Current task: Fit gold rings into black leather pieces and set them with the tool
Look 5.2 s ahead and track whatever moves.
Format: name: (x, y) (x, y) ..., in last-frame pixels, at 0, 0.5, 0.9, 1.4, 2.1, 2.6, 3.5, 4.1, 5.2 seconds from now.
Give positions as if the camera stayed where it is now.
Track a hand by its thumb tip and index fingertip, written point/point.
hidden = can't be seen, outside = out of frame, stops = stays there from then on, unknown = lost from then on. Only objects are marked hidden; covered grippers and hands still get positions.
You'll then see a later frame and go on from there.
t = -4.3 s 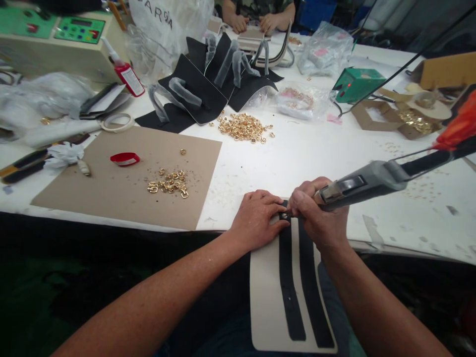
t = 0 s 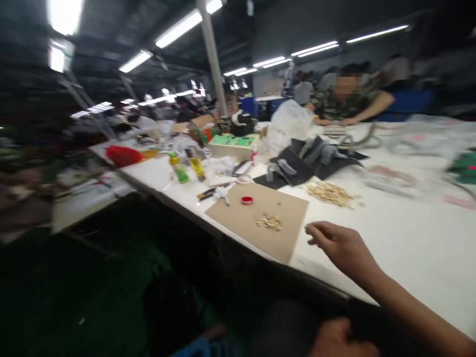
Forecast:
black and beige leather panel with wrapped handle: (286, 332) (398, 322) (404, 323) (417, 329) (438, 334) outside outside outside outside
small gold ring: hidden (432, 319) (423, 318) (424, 319) (453, 340) outside outside hidden hidden
left hand: (369, 326)/(348, 293) (383, 298)/(376, 284) (386, 292)/(376, 277) (405, 313)/(391, 289) outside/(433, 338) outside outside outside/(423, 333) (404, 291)/(386, 250)
right hand: (312, 233)/(310, 237) (432, 317)/(421, 315) (430, 323)/(422, 322) (430, 328)/(425, 323) outside/(460, 344) outside outside outside/(466, 352) (435, 314)/(428, 309)

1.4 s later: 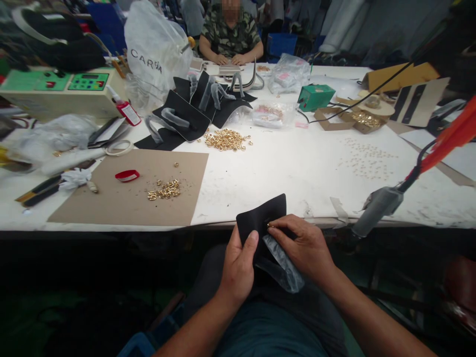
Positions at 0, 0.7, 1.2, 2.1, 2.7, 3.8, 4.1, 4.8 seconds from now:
black and beige leather panel with wrapped handle: (264, 236) (266, 238) (277, 269) (304, 294) (289, 262) (276, 260) (274, 262) (275, 239)
small gold ring: (269, 226) (272, 237) (276, 252) (293, 278) hidden hidden hidden hidden
left hand: (256, 231)/(254, 215) (267, 271)/(264, 243) (271, 317)/(273, 281) (281, 285)/(259, 295) (276, 247)/(264, 239) (266, 209)/(255, 183) (274, 216)/(277, 209) (272, 214)/(274, 205)
right hand: (271, 229)/(269, 229) (282, 254)/(274, 239) (296, 295)/(282, 259) (312, 294)/(295, 280) (292, 249)/(283, 236) (280, 214)/(279, 212) (280, 213)/(278, 211) (337, 168)/(338, 166)

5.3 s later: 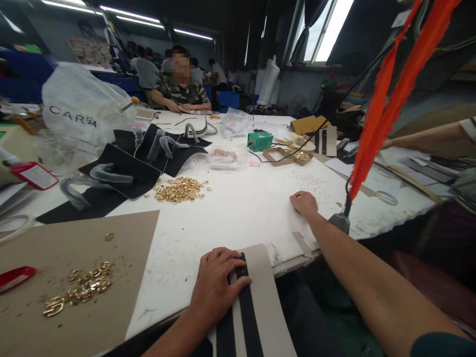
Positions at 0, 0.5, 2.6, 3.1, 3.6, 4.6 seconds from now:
grey electric screwdriver: (339, 224) (339, 224) (339, 224) (339, 224) (339, 224) (283, 233)
black and beige leather panel with wrapped handle: (251, 309) (250, 320) hidden outside outside outside
right hand: (293, 198)/(293, 201) (283, 209)/(281, 210) unknown

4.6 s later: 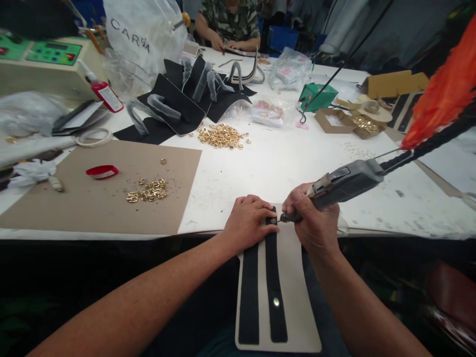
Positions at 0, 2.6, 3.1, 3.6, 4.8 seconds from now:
grey electric screwdriver: (338, 186) (345, 175) (380, 192) (366, 203) (366, 203)
black and beige leather panel with wrapped handle: (274, 282) hidden hidden (292, 257) (323, 276)
right hand: (292, 192)/(297, 203) (354, 196)/(357, 186) (371, 227)/(388, 213) (293, 251)/(292, 239) (390, 291)/(373, 270)

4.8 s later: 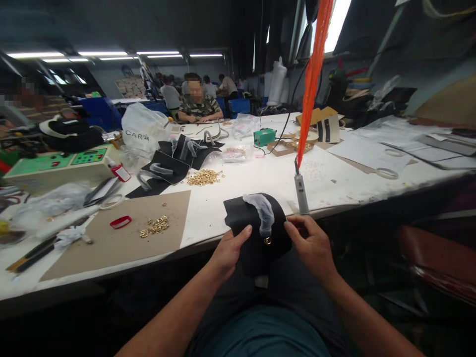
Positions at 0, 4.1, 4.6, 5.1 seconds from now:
black and beige leather panel with wrapped handle: (165, 169) (146, 151) (149, 214) (129, 237)
right hand: (285, 223)/(286, 220) (163, 160)/(162, 158) unknown

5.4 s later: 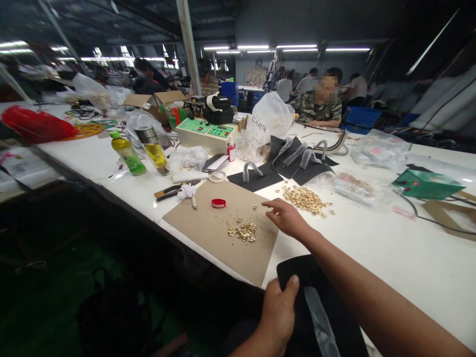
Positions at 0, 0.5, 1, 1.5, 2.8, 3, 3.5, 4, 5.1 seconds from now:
black and beige leather panel with wrapped handle: (316, 309) (312, 301) (330, 330) outside outside outside outside outside outside
small gold ring: (255, 207) (283, 230) (340, 276) (424, 356) outside outside outside hidden hidden
left hand: (299, 273)/(301, 271) (300, 269)/(302, 268) (309, 273)/(306, 265) (384, 334)/(372, 315) outside/(405, 349) outside/(402, 349) outside outside outside
right hand: (269, 214)/(262, 207) (255, 206)/(254, 208) (342, 279)/(336, 280) outside outside outside outside unknown

